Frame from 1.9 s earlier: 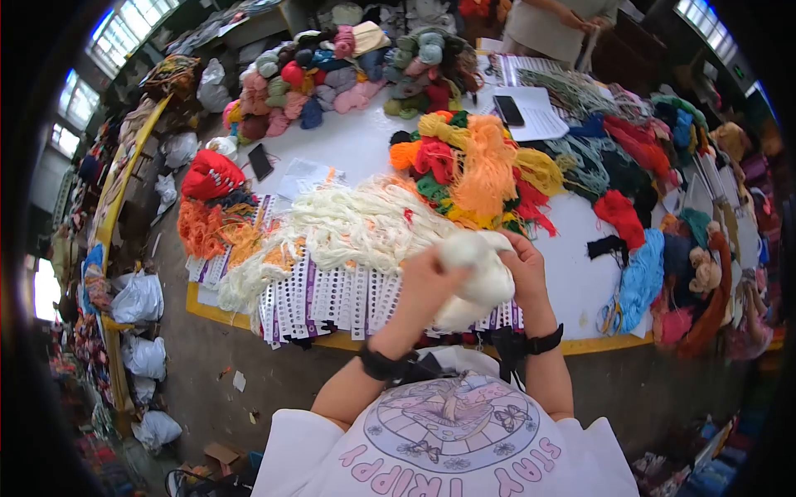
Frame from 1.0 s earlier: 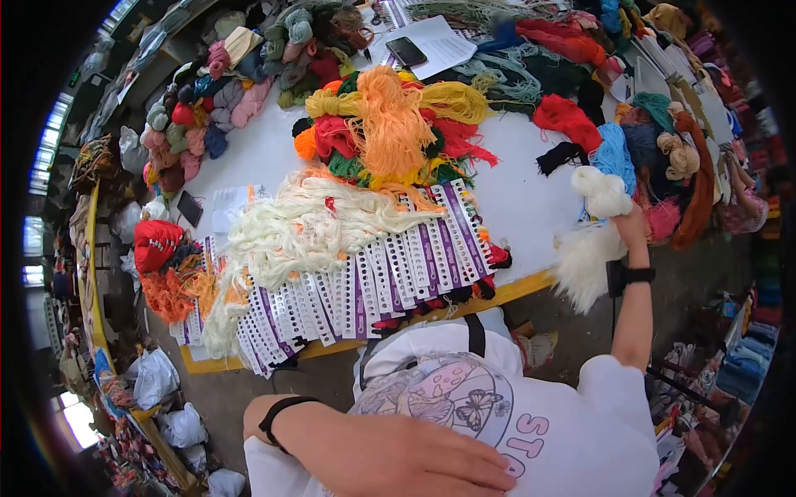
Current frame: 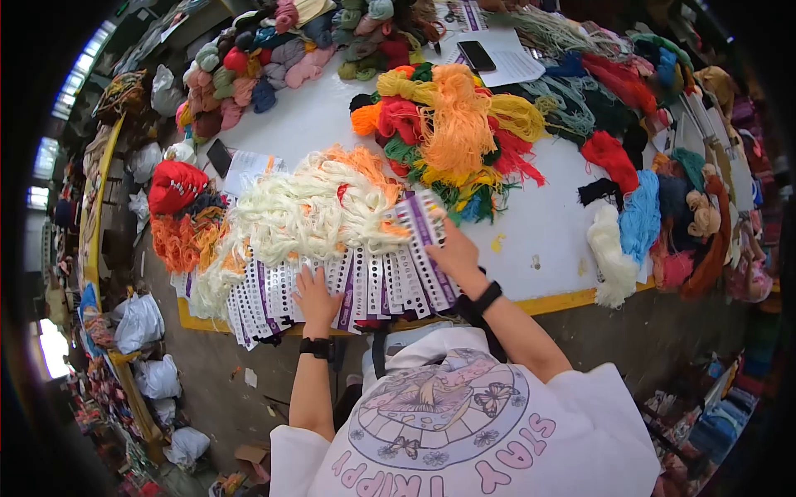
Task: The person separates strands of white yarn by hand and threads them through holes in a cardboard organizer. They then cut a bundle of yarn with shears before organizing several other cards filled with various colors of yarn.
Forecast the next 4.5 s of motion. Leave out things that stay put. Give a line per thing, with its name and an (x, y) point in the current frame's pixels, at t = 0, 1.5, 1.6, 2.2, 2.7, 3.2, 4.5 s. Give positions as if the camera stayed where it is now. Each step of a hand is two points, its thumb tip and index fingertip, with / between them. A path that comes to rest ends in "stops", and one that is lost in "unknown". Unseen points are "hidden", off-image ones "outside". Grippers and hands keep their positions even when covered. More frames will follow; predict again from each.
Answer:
white and purple yarn card: (429, 248) (607, 221) (444, 252) (303, 295) (766, 318) (712, 386) hidden
white and purple yarn card: hidden hidden hidden hidden (429, 240) (429, 240) (519, 177)
left hand: (342, 292)/(321, 268) (366, 234)/(379, 222) (379, 230)/(391, 219) (375, 225)/(372, 220) (321, 182)/(309, 169) (426, 239)/(405, 230) (395, 224)/(362, 220)
right hand: (426, 251)/(445, 224) (641, 218)/(660, 189) (511, 217)/(518, 192) (460, 235)/(460, 212) unknown

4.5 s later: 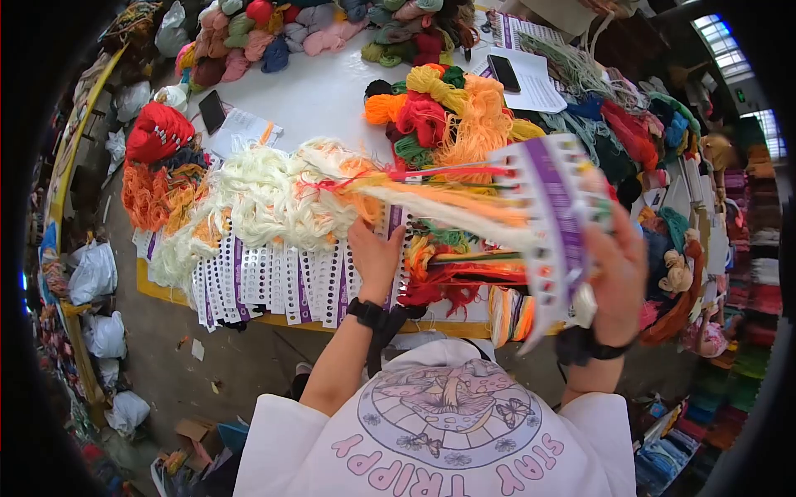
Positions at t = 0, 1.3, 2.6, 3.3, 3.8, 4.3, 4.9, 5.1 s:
white and purple yarn card: (556, 224) (425, 263) hidden (532, 251) stops
white and purple yarn card: hidden hidden (392, 234) (399, 239) (441, 256) (730, 332) (459, 235) (445, 236)
white and purple yarn card: hidden hidden hidden hidden hidden (378, 245) (378, 245) (398, 242)
left hand: (399, 230)/(365, 218) (400, 244)/(415, 242) (225, 194)/(227, 202) (396, 234)/(386, 237) (383, 220)/(389, 208) (256, 181)/(262, 179) (387, 234)/(374, 237) (394, 228)/(382, 232)
right hand: (591, 226)/(584, 196) (442, 238)/(444, 229) unknown

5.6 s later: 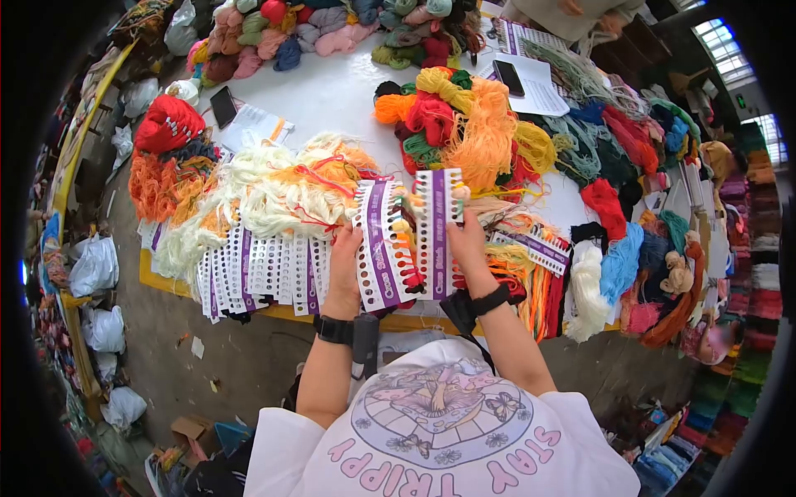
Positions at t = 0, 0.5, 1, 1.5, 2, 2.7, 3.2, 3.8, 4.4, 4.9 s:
white and purple yarn card: (439, 232) (421, 255) (694, 293) (701, 488) (519, 238) (525, 241) stops
white and purple yarn card: hidden hidden (367, 241) (367, 241) (371, 242) (449, 255) (744, 345) (473, 238) (415, 250) (415, 253)
white and purple yarn card: hidden hidden hidden hidden hidden hidden (367, 224) (380, 220) (362, 238) (370, 241)
left hand: (359, 229)/(366, 217) (395, 238)/(407, 241) (344, 161)/(346, 158) (240, 179)/(243, 187) (372, 237)/(351, 230) (366, 207)/(375, 205) (240, 161)/(252, 157) (375, 214)/(368, 216) (341, 236)/(341, 233) (352, 247)/(352, 246)
right hand: (451, 222)/(454, 213) (425, 250)/(433, 235) (689, 316)/(716, 296) (719, 454)/(727, 437) (545, 235)/(542, 228) (422, 229)/(421, 211) (737, 354)/(740, 327) (473, 226)/(469, 216) (406, 221)/(401, 220) (400, 218)/(395, 224)

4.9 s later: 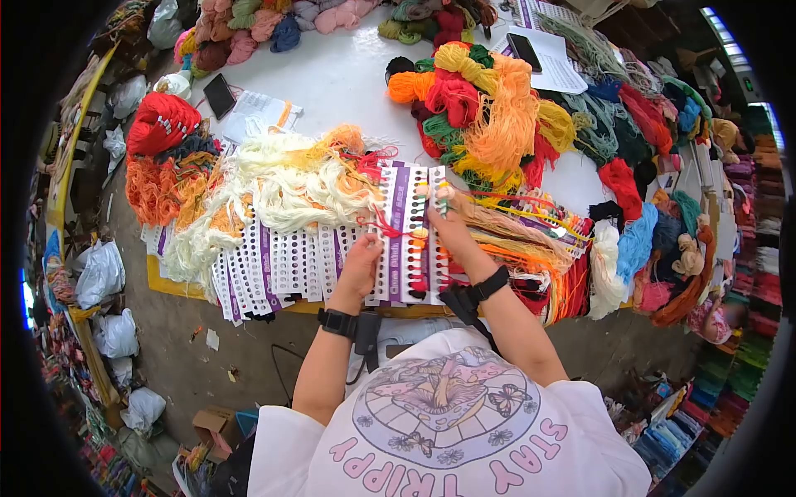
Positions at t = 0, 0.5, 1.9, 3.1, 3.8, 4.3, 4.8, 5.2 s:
white and purple yarn card: (437, 236) (448, 215) hidden hidden hidden hidden hidden hidden
white and purple yarn card: (398, 234) (409, 229) (591, 268) (566, 265) (552, 235) stops
white and purple yarn card: hidden hidden (378, 248) (434, 220) (426, 228) (579, 268) (732, 363) hidden
left hand: (380, 241)/(379, 239) (380, 249)/(379, 237) (374, 156)/(374, 142) (419, 233)/(400, 223) (413, 231)/(407, 226) (392, 157)/(379, 119) (237, 179)/(249, 178) (200, 224)/(208, 225)
right hand: (429, 209)/(423, 214) (423, 212)/(427, 208) (610, 312)/(631, 242) (590, 255)/(585, 248) (429, 213)/(438, 207) (614, 286)/(614, 263) (721, 379)/(726, 367) unknown

